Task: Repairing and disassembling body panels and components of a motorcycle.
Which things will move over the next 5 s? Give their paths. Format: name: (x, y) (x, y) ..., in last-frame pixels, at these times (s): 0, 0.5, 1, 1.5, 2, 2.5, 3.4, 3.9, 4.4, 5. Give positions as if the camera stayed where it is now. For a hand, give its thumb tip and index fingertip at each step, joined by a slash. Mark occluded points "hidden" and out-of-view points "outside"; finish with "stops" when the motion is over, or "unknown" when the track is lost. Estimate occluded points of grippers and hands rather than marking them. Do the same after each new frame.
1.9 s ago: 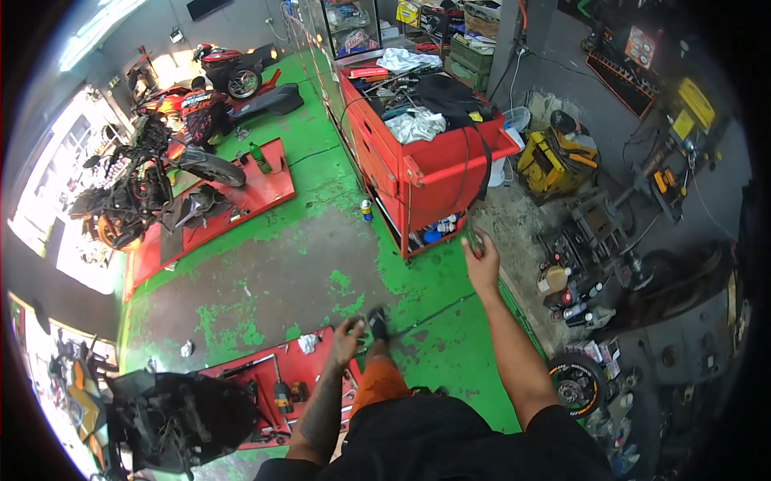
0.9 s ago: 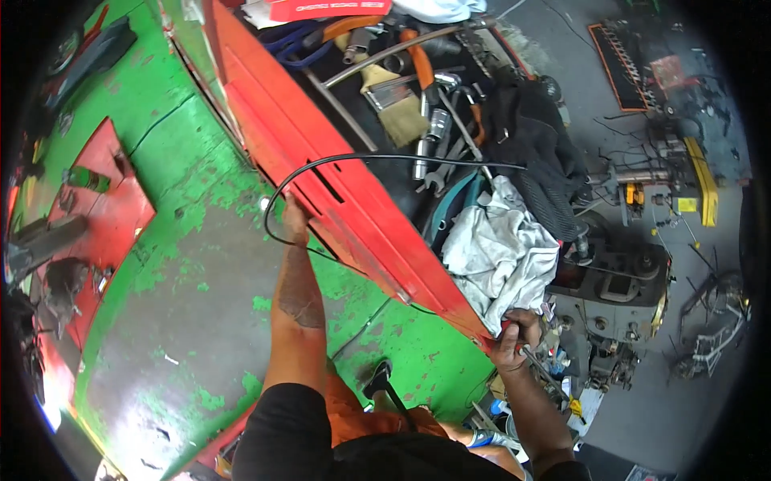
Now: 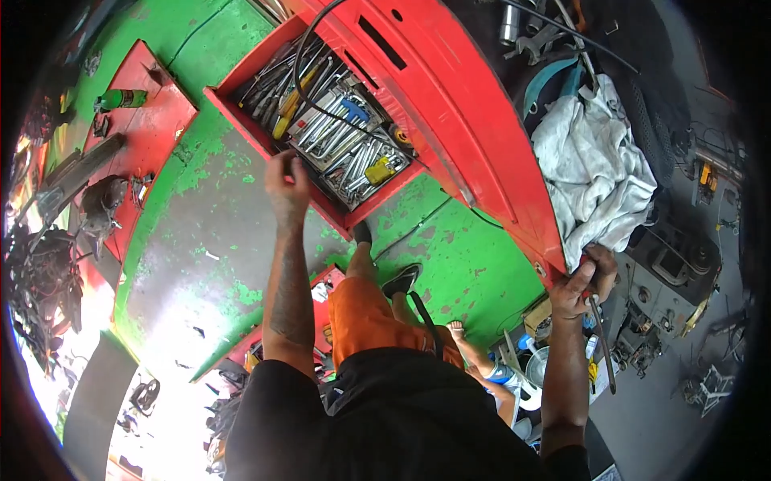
red-handled screwdriver: (599, 327) (601, 328) (597, 336) (596, 337) (593, 340) (589, 333) (582, 282) (581, 245) (508, 304) (410, 406)
red tool cabinet drawer: (316, 124) (316, 124) (316, 124) (316, 124) (316, 124) (316, 124) (331, 111) (368, 91) (368, 91) hidden
silver L-shaped hex key: hidden hidden hidden hidden hidden (377, 156) (348, 222) (389, 243) (335, 333) (446, 389)
hex key set in yellow holder: (378, 171) (378, 171) (353, 158) (382, 171) hidden hidden (382, 154) hidden hidden hidden
left hand: (298, 160)/(295, 154) (373, 181)/(365, 169) (352, 169)/(336, 161) (372, 179)/(360, 170) (380, 158)/(375, 157) (383, 161)/(374, 156) (322, 184)/(326, 179) (405, 202)/(408, 201) (341, 332)/(339, 326) (451, 386)/(450, 385)
right hand: (589, 265)/(588, 250) (588, 260)/(587, 244) (585, 262)/(586, 246) (584, 260)/(585, 245) (583, 270)/(583, 255) (582, 266)/(582, 252) (580, 242)/(578, 236) (578, 224)/(578, 216) (488, 321)/(484, 313) (424, 402)/(423, 393)

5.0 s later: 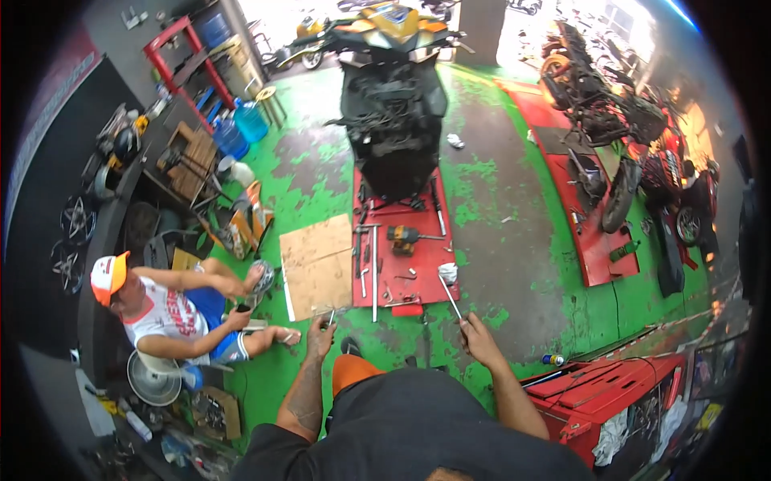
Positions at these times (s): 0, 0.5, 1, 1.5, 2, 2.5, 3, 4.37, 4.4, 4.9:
red-handled screwdriver: (455, 308) (294, 306) (269, 232) (273, 140) (309, 108) (346, 124) (395, 158) (390, 93) stops
silver L-shaped hex key: (331, 319) (270, 306) (255, 250) (255, 158) (295, 112) (336, 128) (383, 165) (392, 128) stops
left hand: (335, 327)/(332, 325) (273, 315)/(275, 314) (254, 256)/(256, 255) (254, 162)/(254, 161) (288, 114)/(290, 115) (330, 130)/(331, 133) (378, 167)/(379, 166) (387, 127)/(390, 128) stops
right hand: (461, 326)/(459, 328) (311, 312)/(311, 303) (279, 238)/(277, 232) (278, 142)/(282, 138) (317, 105)/(321, 109) (322, 184)/(324, 192) (241, 197)/(240, 205) (371, 150)/(373, 154) stops

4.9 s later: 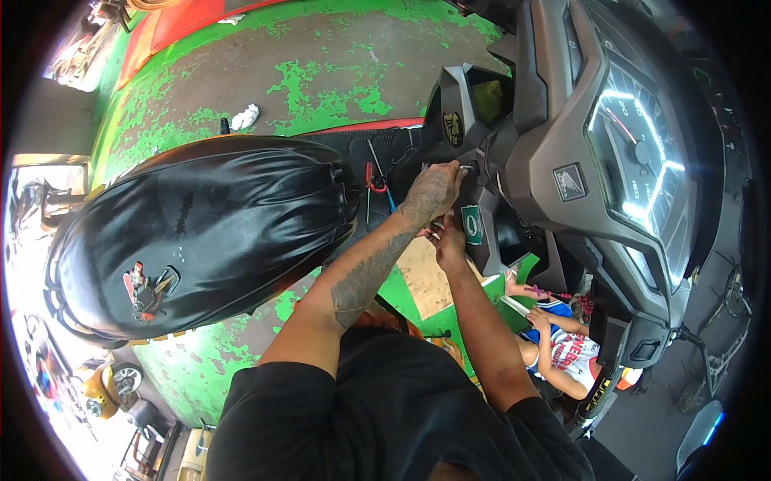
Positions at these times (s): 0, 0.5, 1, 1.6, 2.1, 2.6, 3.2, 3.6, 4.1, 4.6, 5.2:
silver L-shaped hex key: (448, 167) (452, 170) (459, 210) (472, 187) (479, 187) (476, 193) (442, 182) (440, 174) (445, 168) (439, 168) (427, 171)
left hand: (463, 176)/(455, 174) (465, 175)/(461, 172) (469, 171)/(463, 173) (461, 165)/(465, 166) (461, 183)/(467, 171) (450, 193)/(466, 174) (410, 194)/(405, 192) (414, 190)/(409, 187) (418, 179)/(412, 176) (421, 169)/(414, 182) (407, 177)/(402, 176)
right hand: (447, 211)/(439, 209) (449, 213)/(438, 213) (461, 230)/(449, 235) (496, 207)/(480, 219) (503, 201)/(479, 214) (489, 216)/(484, 222) (461, 200)/(450, 196) (449, 173)/(446, 167) (449, 170)/(448, 163) (443, 159)/(437, 149) (446, 161)/(444, 151)

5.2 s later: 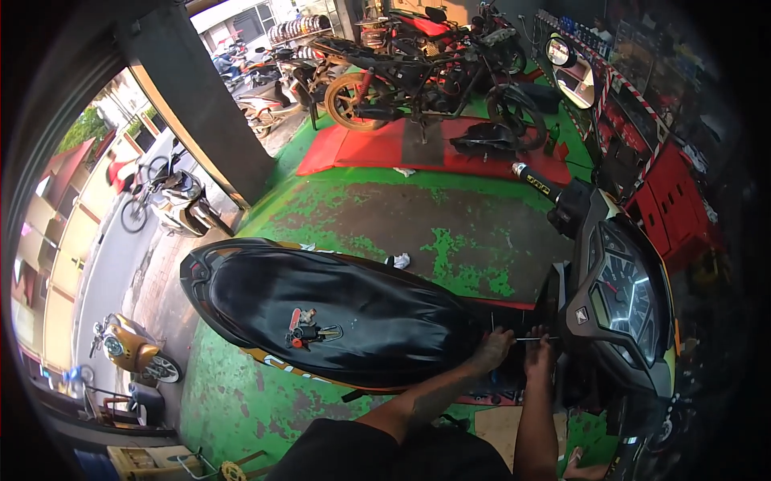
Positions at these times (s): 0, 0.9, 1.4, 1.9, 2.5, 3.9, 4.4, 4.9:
left hand: (514, 339)/(511, 338) (506, 348)/(508, 339) (512, 329)/(504, 335) (503, 325)/(507, 343) (507, 338)/(503, 348) (505, 332)/(505, 344) (504, 332)/(505, 346) (513, 338)/(508, 331)

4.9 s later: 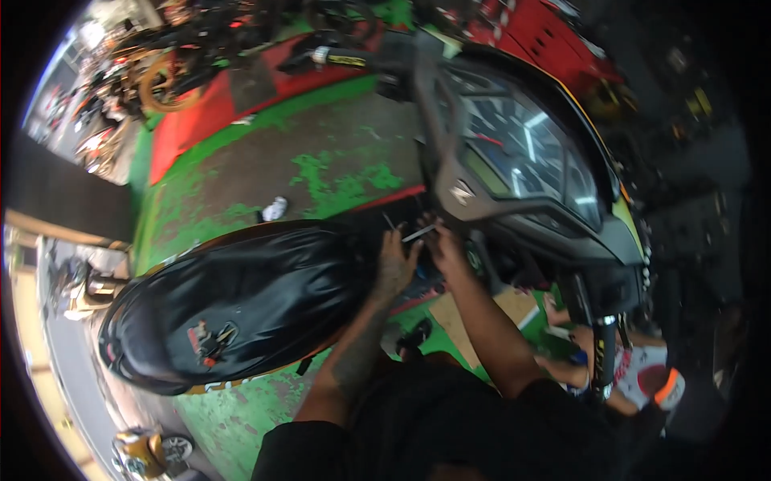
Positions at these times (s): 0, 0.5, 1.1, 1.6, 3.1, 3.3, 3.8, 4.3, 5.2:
silver L-shaped hex key: (418, 233) (422, 232) (419, 234) (422, 232) (435, 223) (435, 225) (397, 210) (407, 215) (425, 224)
left hand: (410, 237)/(401, 231) (404, 229)/(415, 235) (395, 232)/(407, 247) (416, 240)/(405, 229) (425, 234)/(423, 233) (423, 234)/(418, 229) (405, 227)/(403, 224) (415, 234)/(415, 230) (419, 224)/(419, 220)

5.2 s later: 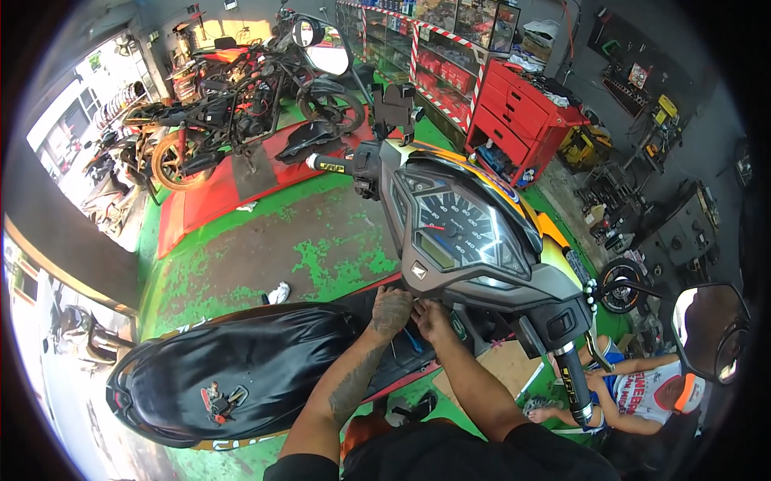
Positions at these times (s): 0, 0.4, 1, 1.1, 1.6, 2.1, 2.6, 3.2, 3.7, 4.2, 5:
silver L-shaped hex key: (413, 301) (415, 304) (417, 301) (417, 299) (431, 297) (417, 322) (412, 339) (404, 322) (415, 355) (380, 338) (381, 357)
black plastic luggage hook: hidden hidden hidden hidden (448, 287) (430, 307) (426, 326) (407, 335) (420, 370) (386, 348) hidden
left hand: (408, 301)/(407, 298) (408, 310)/(409, 304) (407, 309)/(408, 304) (406, 311)/(406, 307) (418, 308)/(418, 300) (409, 335)/(409, 330) (395, 353)/(396, 345) (404, 352)/(396, 329) (418, 373)/(413, 365) (404, 352)/(394, 351) (395, 347)/(387, 354)
right hand: (422, 297)/(422, 291) (426, 299)/(424, 296) (427, 295)/(425, 295) (428, 295)/(424, 295) (450, 287)/(438, 284) (436, 311)/(431, 297) (436, 322)/(422, 316) (429, 329)/(407, 330) (435, 374)/(429, 376) (506, 461)/(504, 463) (499, 446)/(501, 444)

